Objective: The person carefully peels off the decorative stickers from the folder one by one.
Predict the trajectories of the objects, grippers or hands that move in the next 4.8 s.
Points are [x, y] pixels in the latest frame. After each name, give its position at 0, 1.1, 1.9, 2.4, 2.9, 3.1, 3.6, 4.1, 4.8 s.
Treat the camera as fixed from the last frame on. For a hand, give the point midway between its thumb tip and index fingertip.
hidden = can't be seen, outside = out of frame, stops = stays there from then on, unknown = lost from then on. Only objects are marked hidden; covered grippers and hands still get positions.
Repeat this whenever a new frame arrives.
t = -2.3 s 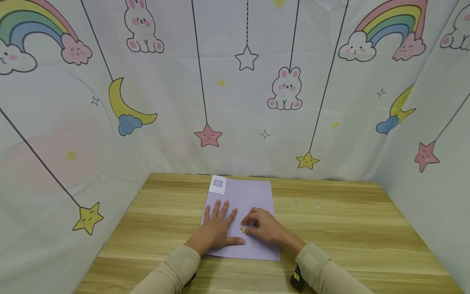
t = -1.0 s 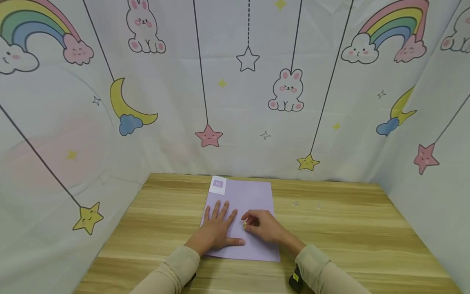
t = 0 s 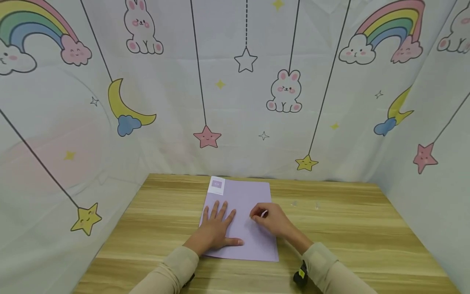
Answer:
small yellow flower sticker: [252, 218] [257, 219] [257, 220] [264, 212] [280, 200] [285, 198] [294, 195] [304, 202] [305, 205]
right hand: [247, 216] [257, 208] [256, 217] [263, 210] [276, 198] [280, 195] [291, 192] [300, 198] [301, 202]

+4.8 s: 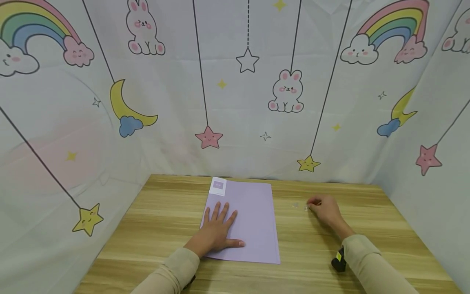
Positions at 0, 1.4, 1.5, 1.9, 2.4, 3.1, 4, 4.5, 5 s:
lilac plastic folder: [240, 220] [240, 220] [240, 220] [239, 220] [239, 220] [240, 218] [243, 204] [249, 187] [260, 174]
right hand: [303, 204] [273, 201] [271, 204] [263, 214] [259, 220] [258, 223] [250, 214] [252, 199] [264, 187]

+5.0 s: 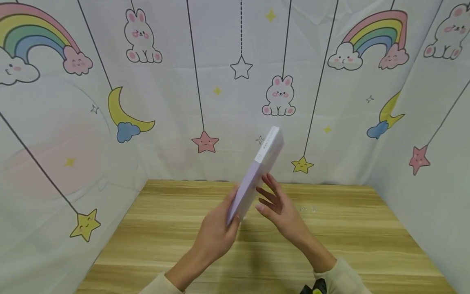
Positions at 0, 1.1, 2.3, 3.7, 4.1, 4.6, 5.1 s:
lilac plastic folder: [255, 175] [254, 203] [242, 230] [237, 233] [231, 231] stops
left hand: [236, 199] [236, 223] [228, 252] [223, 245] [220, 227] [221, 220] [223, 224]
right hand: [258, 187] [293, 187] [276, 232] [267, 224] [262, 240] [257, 255] [258, 223]

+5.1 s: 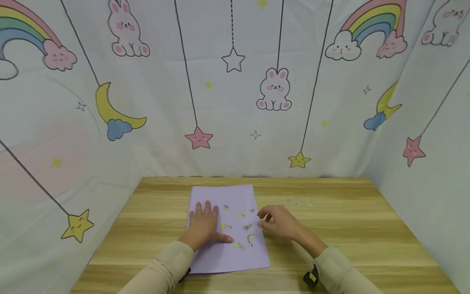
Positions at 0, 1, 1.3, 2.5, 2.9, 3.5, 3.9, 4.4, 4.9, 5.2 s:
small pale flower sticker: [251, 211] [250, 212] [249, 212] [252, 212] [253, 211] [262, 210] [266, 208] [284, 203] [305, 201] [315, 201]
right hand: [254, 219] [247, 211] [248, 210] [249, 210] [251, 208] [258, 206] [262, 203] [279, 198] [301, 195] [311, 196]

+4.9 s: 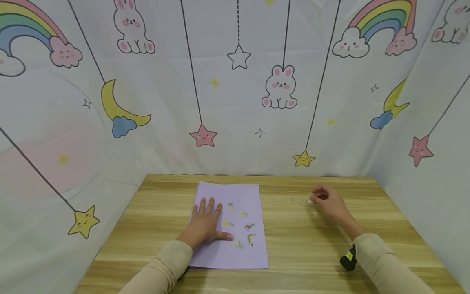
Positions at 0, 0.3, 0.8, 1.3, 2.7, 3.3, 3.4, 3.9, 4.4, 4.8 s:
small pale flower sticker: [310, 200] [320, 201] [326, 203] [328, 203] hidden hidden hidden [329, 205] stops
right hand: [305, 194] [316, 195] [320, 198] [322, 201] [319, 196] [300, 194] [297, 194] [285, 195] [275, 195] [265, 199]

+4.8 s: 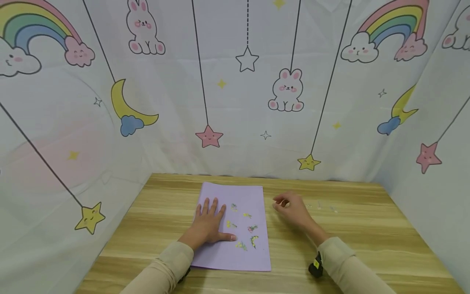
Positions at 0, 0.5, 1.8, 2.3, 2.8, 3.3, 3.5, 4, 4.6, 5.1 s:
yellow flower sticker with green stem: [247, 216] [247, 216] [247, 215] [247, 214] [247, 215] [248, 215] [248, 214] [248, 213] [251, 213] [256, 212]
right hand: [269, 201] [257, 205] [245, 213] [244, 213] [243, 214] [245, 214] [245, 212] [245, 212] [246, 210] [252, 210]

